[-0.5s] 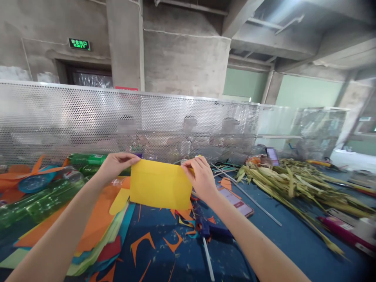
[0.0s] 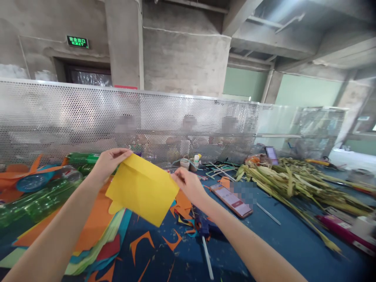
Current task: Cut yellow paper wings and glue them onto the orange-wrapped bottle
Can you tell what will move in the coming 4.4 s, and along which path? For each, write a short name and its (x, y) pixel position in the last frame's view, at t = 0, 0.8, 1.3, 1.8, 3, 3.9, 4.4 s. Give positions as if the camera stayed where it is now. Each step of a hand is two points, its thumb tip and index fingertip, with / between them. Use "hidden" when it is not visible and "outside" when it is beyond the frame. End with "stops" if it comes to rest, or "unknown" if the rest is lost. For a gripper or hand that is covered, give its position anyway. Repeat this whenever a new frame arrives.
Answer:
yellow paper sheet: (143, 189) (142, 199) (139, 201) (138, 206) (138, 200) (153, 172) (142, 188)
left hand: (133, 153)/(132, 153) (134, 156)/(134, 156) (133, 156)/(134, 156) (136, 158)/(135, 158) (135, 158)/(139, 163) (154, 213)/(159, 190) (151, 203)/(151, 192)
right hand: (173, 175)/(175, 179) (172, 174)/(173, 179) (171, 176)/(171, 181) (171, 179)/(172, 185) (170, 188)/(169, 189) (170, 186)/(171, 183) (166, 196)/(165, 195)

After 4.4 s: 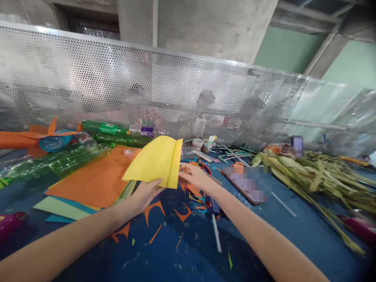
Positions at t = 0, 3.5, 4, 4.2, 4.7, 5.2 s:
yellow paper sheet: (156, 162) (147, 162) stops
scissors with red and yellow handles: (204, 168) (201, 170) (205, 165) (206, 163) (211, 160) (195, 167)
left hand: (164, 178)/(164, 168) (162, 179)/(161, 184) (161, 178)/(162, 182) (161, 179)/(162, 182) (162, 179)/(162, 182) (162, 178)/(163, 180)
right hand: (179, 173)/(178, 172) (200, 173)/(201, 170) (202, 161)/(199, 162) (202, 161)/(198, 162) (208, 156)/(205, 159) (192, 164)/(190, 170)

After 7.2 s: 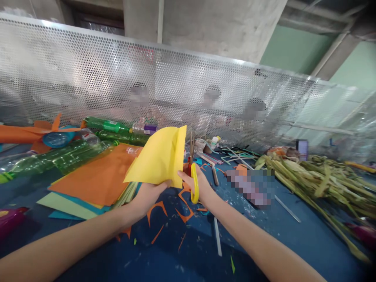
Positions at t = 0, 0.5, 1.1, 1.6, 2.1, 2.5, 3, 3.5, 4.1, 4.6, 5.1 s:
yellow paper sheet: (159, 157) (164, 160) (161, 149) (158, 168) (183, 136) (178, 147) (165, 150) (161, 149) (164, 157) (157, 149) (142, 138)
scissors with red and yellow handles: (203, 159) (207, 161) (214, 155) (201, 164) (218, 154) (216, 159) (208, 161) (207, 160) (205, 161) (202, 163) (193, 171)
left hand: (172, 179)/(170, 169) (175, 197)/(185, 197) (145, 143)/(151, 134) (149, 143)/(149, 129) (192, 184)/(188, 170) (178, 162)/(179, 156) (180, 170)/(179, 159) (175, 174)/(174, 163) (174, 181)/(171, 167) (169, 173)/(169, 166) (160, 159)/(157, 147)

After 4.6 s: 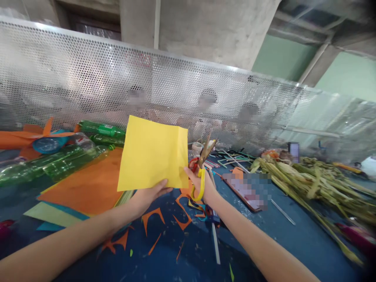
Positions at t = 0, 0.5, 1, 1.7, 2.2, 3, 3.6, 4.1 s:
yellow paper sheet: (154, 154) (138, 143) (126, 137) (126, 137) (132, 147) stops
scissors with red and yellow handles: (200, 168) (190, 176) (179, 188) (178, 194) (178, 192) stops
left hand: (167, 179)/(167, 171) (158, 165)/(154, 152) (151, 155)/(150, 146) (155, 157)/(152, 146) (161, 166)/(163, 161) (162, 166)/(163, 158) (160, 166)/(165, 165) (161, 167)/(164, 164)
right hand: (185, 167)/(192, 168) (181, 167)/(177, 179) (175, 174)/(173, 196) (169, 186)/(169, 203) (171, 186)/(173, 209) (174, 183)/(172, 203) (178, 181)/(175, 203) (178, 180)/(178, 205)

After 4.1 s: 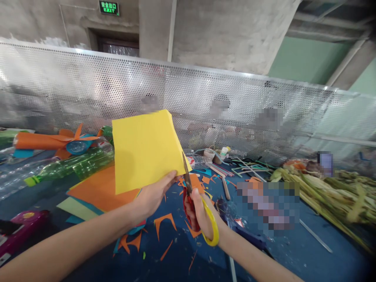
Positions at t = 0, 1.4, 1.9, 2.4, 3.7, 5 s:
yellow paper sheet: (147, 150) (156, 155) (156, 155) (156, 155) (158, 154) (162, 158)
scissors with red and yellow handles: (193, 197) (197, 195) (197, 195) (198, 195) (198, 191) (202, 193)
right hand: (191, 186)/(191, 211) (194, 182)/(184, 207) (193, 184)/(188, 209) (196, 183)/(192, 203) (195, 185)/(197, 207) (198, 179)/(185, 193)

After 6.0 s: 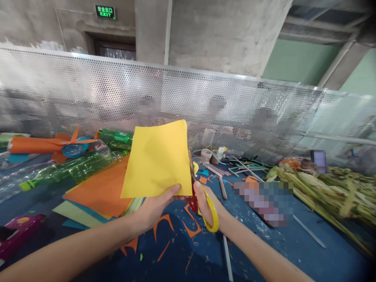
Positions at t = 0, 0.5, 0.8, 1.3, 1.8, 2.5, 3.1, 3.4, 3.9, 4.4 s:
yellow paper sheet: (159, 161) (159, 162) (159, 162) (162, 159) (174, 160) (178, 159) (170, 158) (173, 161) stops
scissors with red and yellow handles: (197, 193) (197, 192) (196, 192) (198, 191) (199, 186) (208, 195) (202, 186) stops
left hand: (179, 185)/(182, 180) (178, 184)/(180, 174) (178, 185)/(179, 174) (180, 186)/(186, 192) (183, 190)/(181, 201) (166, 166)/(169, 163) (159, 161)/(161, 156) (161, 164)/(164, 160) stops
right hand: (192, 181)/(185, 200) (193, 182)/(190, 202) (193, 182)/(193, 202) (195, 179)/(194, 201) (194, 176)/(198, 201) (205, 176)/(201, 201) (198, 171)/(182, 178) (201, 172)/(184, 172) (201, 172)/(184, 182) (204, 175)/(197, 200)

